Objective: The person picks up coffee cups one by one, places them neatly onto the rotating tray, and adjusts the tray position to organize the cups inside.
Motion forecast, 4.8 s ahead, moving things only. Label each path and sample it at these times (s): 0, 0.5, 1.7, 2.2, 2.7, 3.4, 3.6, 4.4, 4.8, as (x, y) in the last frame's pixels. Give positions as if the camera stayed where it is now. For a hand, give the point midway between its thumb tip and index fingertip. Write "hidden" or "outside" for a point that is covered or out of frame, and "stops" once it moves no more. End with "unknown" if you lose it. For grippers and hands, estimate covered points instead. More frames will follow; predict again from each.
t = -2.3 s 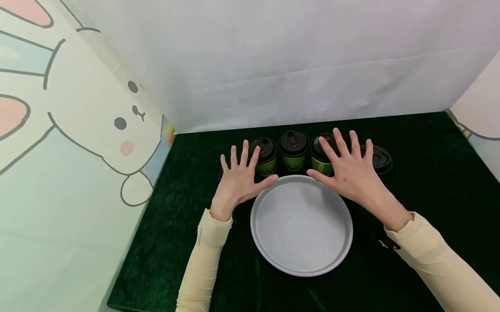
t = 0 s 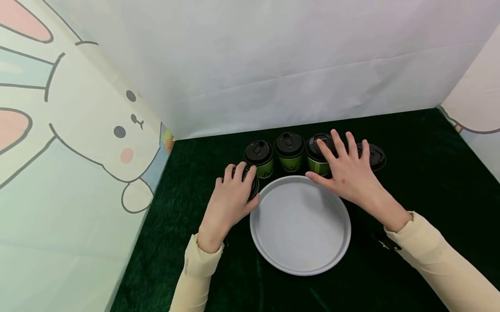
green coffee cup with black lid: (244, 185) (254, 190) (294, 223) (302, 234) (305, 242) (303, 245) (302, 247) stops
left hand: (256, 182) (269, 189) (314, 232) (323, 245) (326, 254) (325, 260) (324, 261) (324, 266) (322, 265)

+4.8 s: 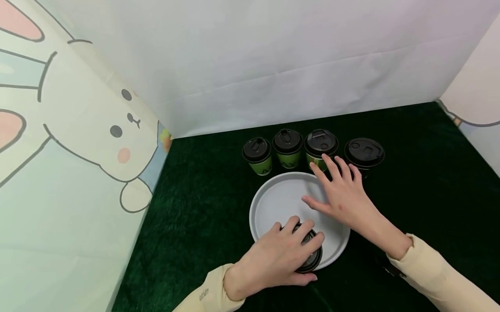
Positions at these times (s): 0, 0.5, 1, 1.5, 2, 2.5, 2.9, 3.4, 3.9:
green coffee cup with black lid: (300, 247) (300, 246) (298, 247) (295, 248) (285, 246) (275, 241) (269, 234) (267, 232) (266, 230)
left hand: (322, 262) (326, 258) (296, 195) (267, 153) (265, 148) stops
right hand: (310, 182) (312, 192) (314, 195) (317, 199) (322, 209) (326, 223) (327, 231) (333, 242) (334, 247)

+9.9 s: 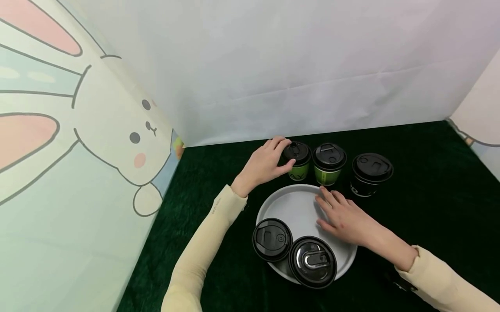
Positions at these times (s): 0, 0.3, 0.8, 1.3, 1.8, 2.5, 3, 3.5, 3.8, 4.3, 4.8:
green coffee cup with black lid: (273, 239) (271, 236) (267, 222) (267, 216) (268, 213) stops
green coffee cup with black lid: (312, 261) (307, 262) (289, 257) (281, 252) (278, 249) (274, 246) stops
green coffee cup with black lid: (298, 160) (298, 160) (298, 160) (297, 160) (291, 157) (298, 172) (316, 212) (323, 233) (319, 242) (322, 254) (321, 257)
left hand: (294, 152) (298, 151) (301, 155) (300, 155) (293, 155) (299, 178) (317, 216) (328, 240) (326, 250) (329, 264) (328, 269)
right hand: (319, 211) (323, 215) (335, 230) (341, 244) (343, 248) (347, 228) (347, 211) (347, 211) (346, 211) stops

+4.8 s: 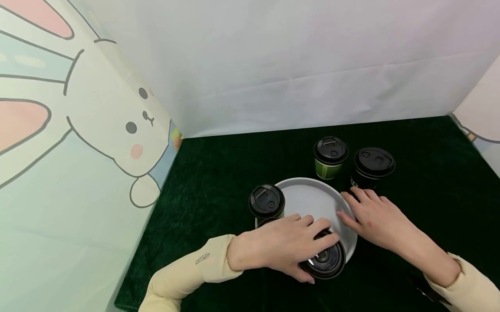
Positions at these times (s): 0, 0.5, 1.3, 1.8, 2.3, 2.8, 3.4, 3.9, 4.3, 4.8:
green coffee cup with black lid: (268, 204) (268, 204) (268, 204) (268, 204) (268, 204) (268, 204) (268, 203) (270, 197) (275, 192) (287, 184)
green coffee cup with black lid: (275, 242) (275, 242) (275, 242) (275, 242) (275, 242) (275, 242) (272, 238) (267, 231) (264, 221) (264, 206)
green coffee cup with black lid: (322, 253) (321, 253) (321, 251) (318, 252) (318, 251) (318, 251) (316, 251) (306, 251) (295, 250) (280, 241)
left hand: (329, 265) (329, 264) (328, 263) (325, 263) (328, 236) (279, 174) (259, 168) (261, 161) (261, 159) (261, 156)
right hand: (344, 206) (343, 207) (341, 208) (340, 205) (333, 201) (329, 204) (332, 207) (337, 216) (342, 229) (344, 257)

